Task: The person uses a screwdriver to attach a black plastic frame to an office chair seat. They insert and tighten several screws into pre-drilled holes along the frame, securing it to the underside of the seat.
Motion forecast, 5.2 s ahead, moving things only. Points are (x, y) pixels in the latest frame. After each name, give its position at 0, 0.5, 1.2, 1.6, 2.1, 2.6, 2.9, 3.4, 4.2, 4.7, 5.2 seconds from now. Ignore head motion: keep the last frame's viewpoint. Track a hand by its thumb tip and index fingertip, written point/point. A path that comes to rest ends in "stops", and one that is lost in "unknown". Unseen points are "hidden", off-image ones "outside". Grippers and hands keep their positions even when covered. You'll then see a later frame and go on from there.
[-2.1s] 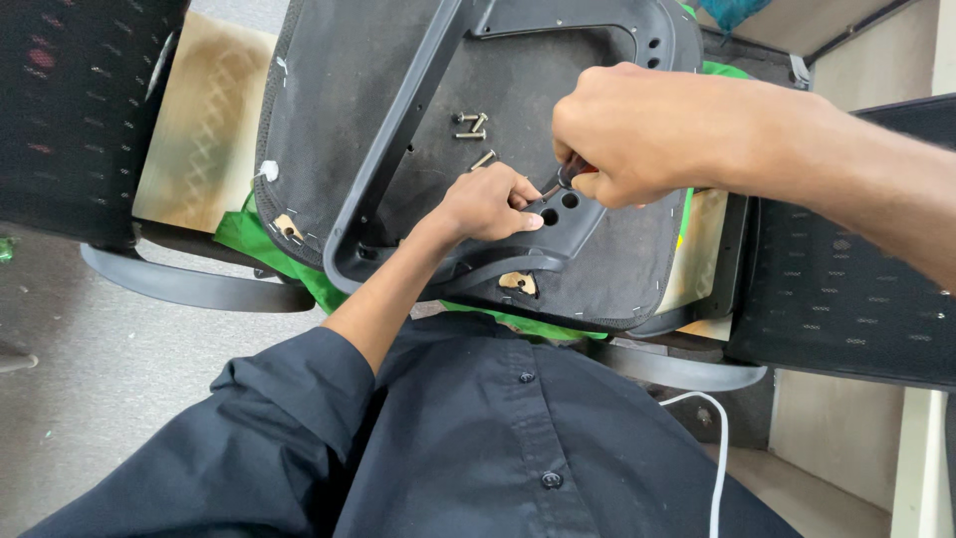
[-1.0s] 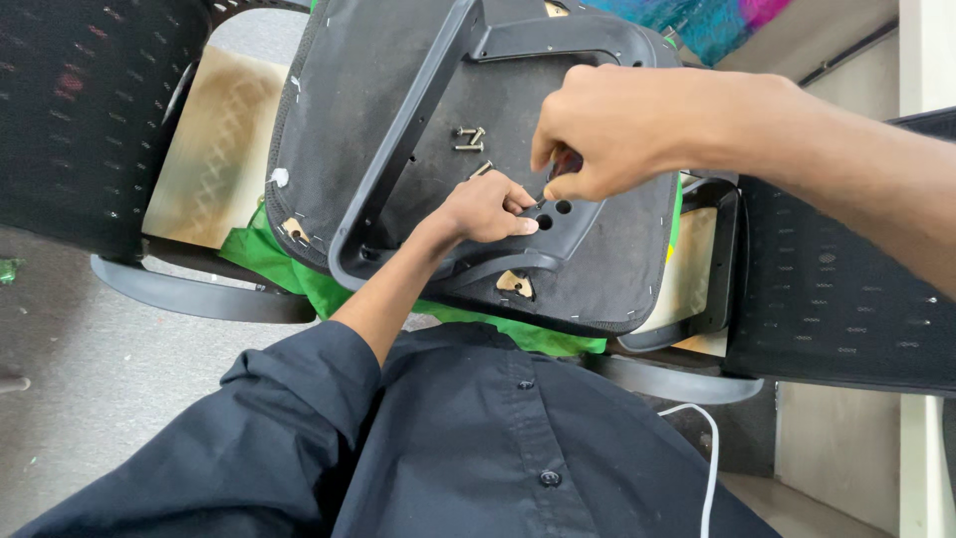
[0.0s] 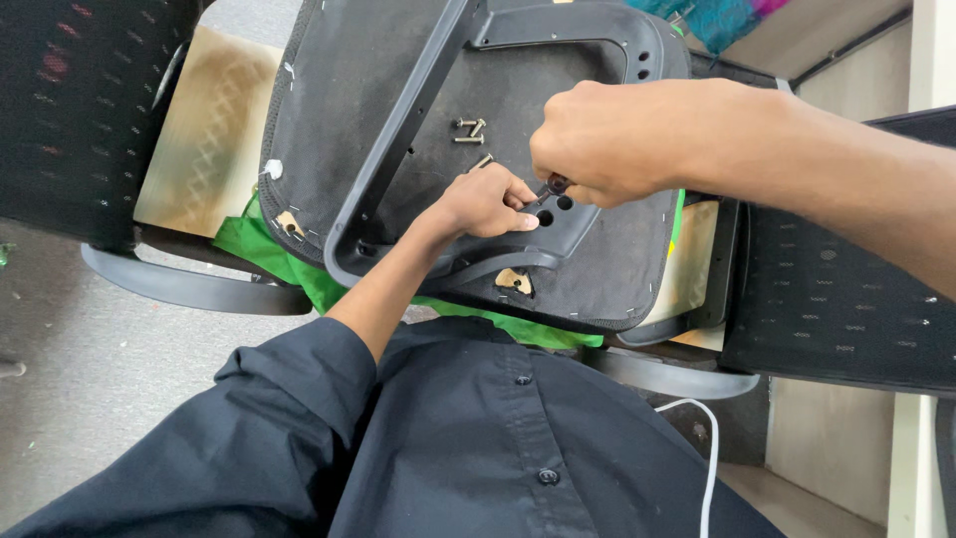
red and black screwdriver: (557, 184) (565, 167) (567, 160) (569, 160) (574, 168) (579, 161) (583, 151) (576, 155) (588, 154) (588, 146) (596, 146)
right hand: (583, 189)/(584, 170) (586, 182)/(550, 162) (578, 173)/(580, 147) (586, 175)/(565, 153) (597, 176)/(562, 182) (572, 200)/(547, 131) (564, 180)/(592, 134) (583, 181)/(568, 143) (581, 185)/(573, 126) (581, 165)/(581, 131) (601, 167)/(564, 159)

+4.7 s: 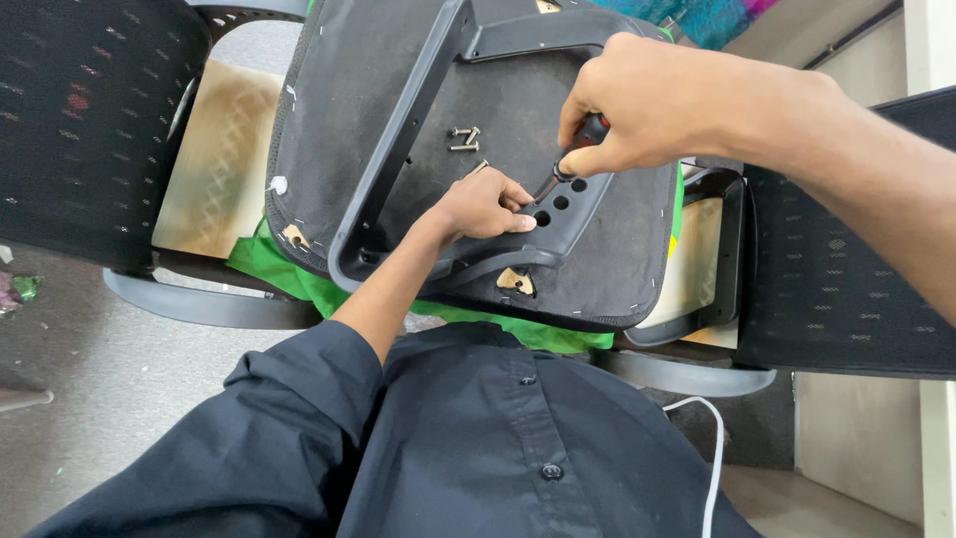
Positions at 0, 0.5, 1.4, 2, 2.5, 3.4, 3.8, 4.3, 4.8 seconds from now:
red and black screwdriver: (580, 146) (586, 146) (579, 129) (569, 124) (529, 143) (571, 175) (558, 164) (565, 182) (571, 180)
left hand: (528, 228)/(528, 200) (528, 228)/(529, 202) (561, 179)/(552, 162) (576, 174)/(574, 130) (576, 174)/(538, 153) (551, 172)/(559, 164) (563, 171)/(538, 136) (561, 214)/(576, 148) (560, 191)/(556, 154)
right hand: (572, 164)/(572, 133) (592, 165)/(557, 160) (569, 136)/(576, 82) (579, 151)/(555, 96) (601, 193)/(638, 140) (590, 204)/(609, 184) stops

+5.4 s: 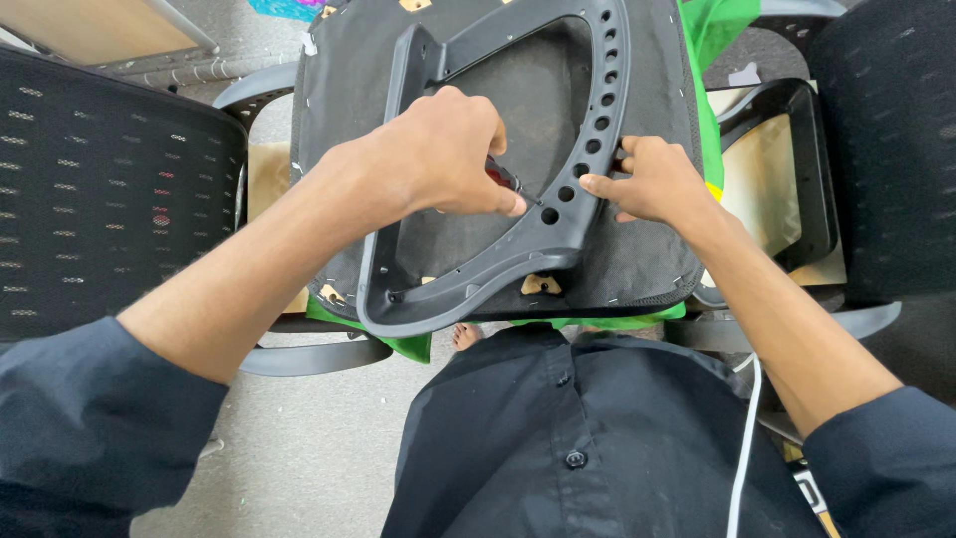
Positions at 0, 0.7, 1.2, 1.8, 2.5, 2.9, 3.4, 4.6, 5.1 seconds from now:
red and black screwdriver: (502, 176) (532, 162) (512, 130) (513, 151) (510, 136) (515, 138) (524, 130) (546, 113) (515, 118)
left hand: (504, 202)/(484, 151) (534, 177)/(500, 142) (522, 141)/(511, 84) (513, 162)/(495, 129) (534, 153)/(524, 75) (525, 154)/(517, 111) (571, 143)/(511, 122) (511, 211)/(508, 193) (523, 213)/(523, 204)
right hand: (585, 184)/(609, 157) (582, 182)/(604, 153) (585, 181)/(607, 155) (584, 181)/(609, 156) (585, 180)/(607, 155) (585, 180)/(609, 154) (583, 181)/(610, 133) (516, 121)/(522, 88) (504, 148)/(499, 96)

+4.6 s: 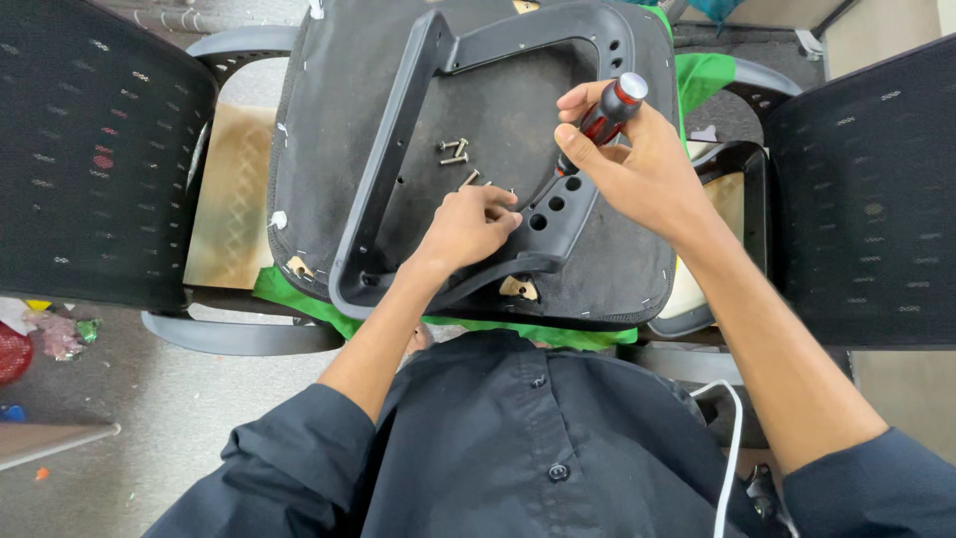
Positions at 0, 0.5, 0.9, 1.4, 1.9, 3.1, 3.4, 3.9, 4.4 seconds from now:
red and black screwdriver: (589, 134) (559, 133) (557, 137) (553, 137) (560, 137) (574, 143) stops
right hand: (559, 136)/(568, 105) (542, 159)/(548, 108) (549, 166)/(541, 124) (536, 162)/(538, 110) (545, 158)/(548, 120) (547, 165)/(563, 121) (564, 167)/(565, 116) (549, 170)/(568, 139) (561, 171)/(556, 115)

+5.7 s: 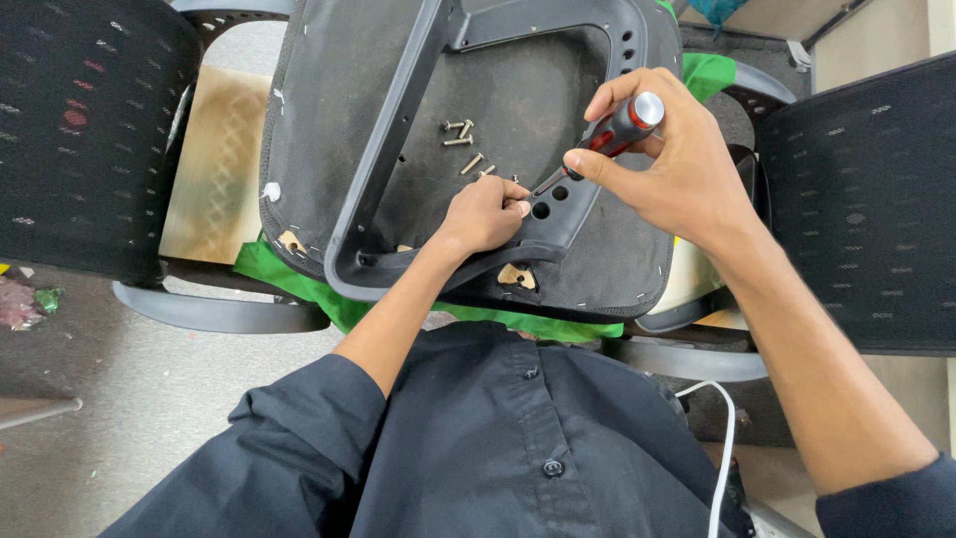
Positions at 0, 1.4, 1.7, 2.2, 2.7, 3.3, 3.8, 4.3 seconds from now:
red and black screwdriver: (605, 138) (628, 135) (627, 156) (623, 183) (633, 185) (646, 183) (669, 164) (676, 154)
left hand: (523, 209)/(528, 201) (526, 210)/(527, 193) (534, 209)/(529, 189) (546, 194)/(538, 197) (511, 152)/(507, 154) (525, 173)/(524, 174) (584, 238)/(520, 215) (554, 249)/(509, 219)
right hand: (573, 160)/(598, 119) (621, 143)/(643, 103) (631, 154)/(658, 131) (629, 197)/(660, 185) (636, 195)/(667, 185) (650, 189)/(680, 181) (680, 174)/(711, 160) (688, 164)/(722, 151)

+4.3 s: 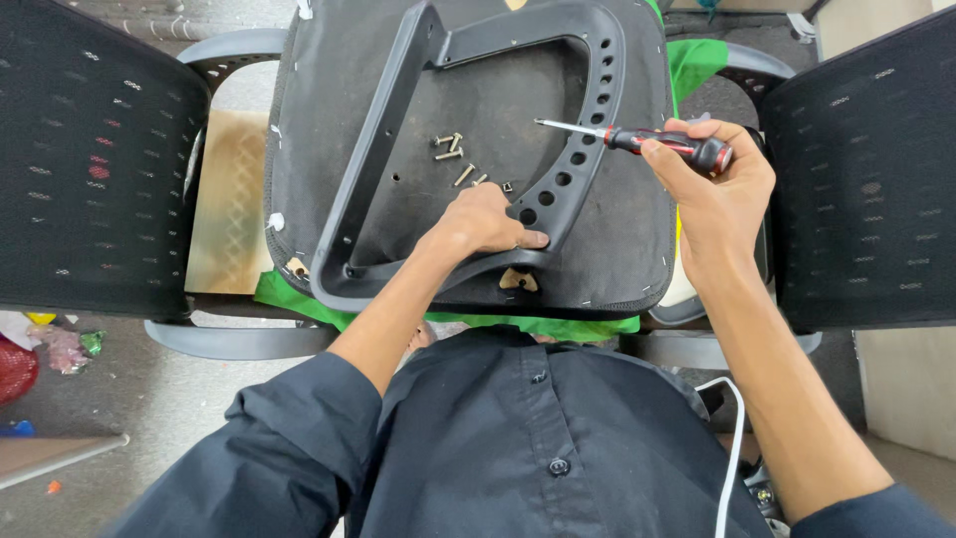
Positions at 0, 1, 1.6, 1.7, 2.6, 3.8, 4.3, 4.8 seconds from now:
red and black screwdriver: (642, 142) (644, 156) (649, 152) (650, 150) (659, 145) (630, 148) (614, 150) (599, 153)
black plastic armrest frame: (547, 220) (459, 259) (481, 247) (488, 248) (438, 249) (359, 177) stops
left hand: (541, 247)/(498, 221) (427, 271)/(436, 231) (480, 267)/(476, 215) (509, 275)/(500, 213) (555, 265)/(558, 210) (454, 273)/(480, 224) (541, 271)/(536, 241) (573, 287)/(546, 242)
right hand: (654, 151)/(688, 135) (656, 162)/(692, 128) (662, 157)/(699, 126) (662, 156)/(697, 125) (669, 149)/(707, 118) (624, 143)/(652, 80) (610, 154)/(625, 79) (588, 161)/(598, 116)

